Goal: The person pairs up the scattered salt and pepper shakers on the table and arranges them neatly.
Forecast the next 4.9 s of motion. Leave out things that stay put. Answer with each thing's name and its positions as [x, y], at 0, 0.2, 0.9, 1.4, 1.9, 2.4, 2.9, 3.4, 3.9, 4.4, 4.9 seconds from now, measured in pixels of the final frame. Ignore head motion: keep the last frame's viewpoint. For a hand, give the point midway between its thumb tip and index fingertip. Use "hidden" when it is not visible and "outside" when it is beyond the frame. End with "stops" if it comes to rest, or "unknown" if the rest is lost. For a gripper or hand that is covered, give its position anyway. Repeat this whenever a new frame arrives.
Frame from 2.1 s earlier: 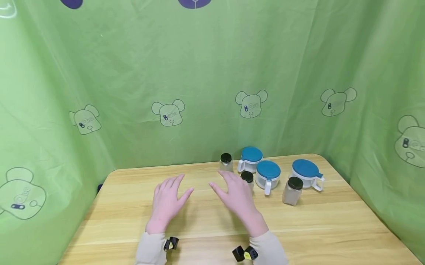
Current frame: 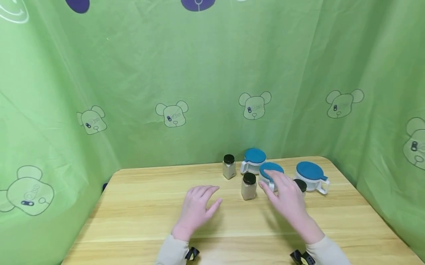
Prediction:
left hand: [230, 192] [236, 191] [247, 176] [247, 172] [253, 175] [255, 177] [257, 178] [258, 180] [259, 182] [258, 183] [253, 181]
right hand: [272, 177] [276, 175] [276, 166] [278, 164] [276, 167] [277, 169] [279, 170] [279, 170] [280, 170] stops

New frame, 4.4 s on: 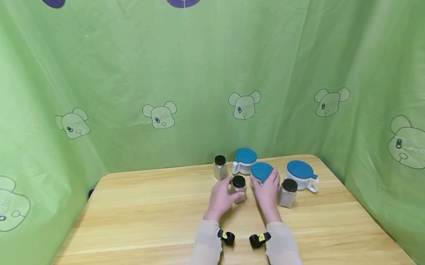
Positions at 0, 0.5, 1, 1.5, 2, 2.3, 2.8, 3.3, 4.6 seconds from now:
glass shaker jar with black lid: [238, 189] [234, 188] [232, 186] [232, 186] [232, 186] [230, 186] [227, 186] [225, 187] [210, 188]
white seasoning pot with blue lid: [262, 177] [262, 177] [260, 177] [260, 176] [257, 176] [257, 175] [257, 174] [257, 174] [250, 174]
left hand: [249, 184] [244, 182] [243, 180] [243, 181] [242, 180] [241, 181] [238, 182] [236, 183] [221, 184]
right hand: [274, 171] [274, 171] [272, 171] [270, 171] [268, 170] [268, 170] [268, 169] [268, 169] [261, 168]

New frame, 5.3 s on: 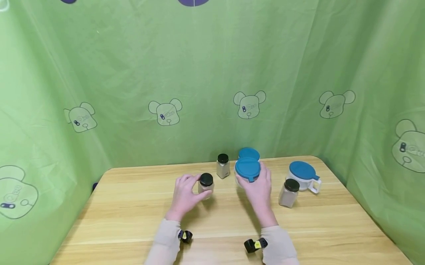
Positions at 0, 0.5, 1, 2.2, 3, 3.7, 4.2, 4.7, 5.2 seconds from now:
glass shaker jar with black lid: [206, 186] [201, 187] [193, 186] [176, 186] [168, 187] [160, 189] [152, 190] [142, 191] [137, 194]
white seasoning pot with blue lid: [248, 174] [243, 175] [236, 177] [218, 183] [206, 187] [191, 188] [186, 188] [176, 191] [170, 192]
left hand: [217, 183] [212, 184] [204, 183] [187, 183] [178, 184] [171, 186] [163, 188] [154, 188] [148, 188]
right hand: [258, 168] [254, 169] [247, 171] [229, 178] [217, 182] [202, 182] [196, 182] [187, 184] [182, 186]

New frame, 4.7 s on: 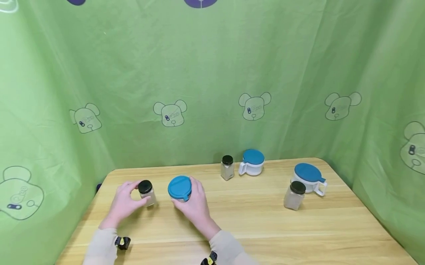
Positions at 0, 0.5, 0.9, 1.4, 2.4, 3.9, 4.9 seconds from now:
glass shaker jar with black lid: [147, 193] [142, 196] [140, 196] [140, 196] [134, 196] [132, 195] [131, 196]
white seasoning pot with blue lid: [181, 192] [175, 193] [170, 193] [168, 193] [158, 191] [153, 196] [153, 197]
left hand: [159, 189] [153, 190] [151, 190] [151, 190] [146, 190] stops
right hand: [192, 186] [187, 188] [183, 188] [180, 187] [169, 184] [164, 189] [164, 190]

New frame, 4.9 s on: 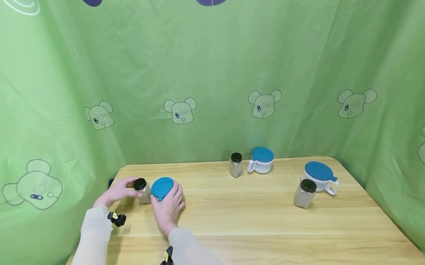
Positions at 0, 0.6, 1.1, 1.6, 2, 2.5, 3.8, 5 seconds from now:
left hand: [155, 186] [149, 182] [141, 177] [137, 175] [135, 174] [134, 175] [158, 173] [188, 179]
right hand: [174, 186] [172, 186] [173, 183] [177, 182] [182, 183] [191, 183] [225, 192] [251, 181]

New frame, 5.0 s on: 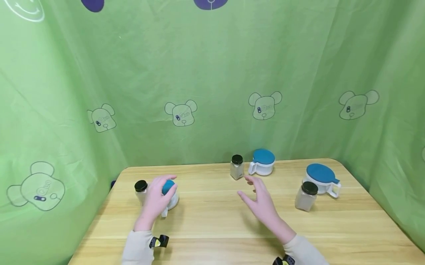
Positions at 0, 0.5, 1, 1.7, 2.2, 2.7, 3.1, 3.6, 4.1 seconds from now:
left hand: [188, 180] [199, 184] [210, 188] [222, 192] [231, 188] [237, 181] [238, 176] [240, 170] [242, 165]
right hand: [251, 183] [261, 177] [269, 174] [273, 172] [273, 166] [272, 160] [270, 156] [269, 154] [269, 152]

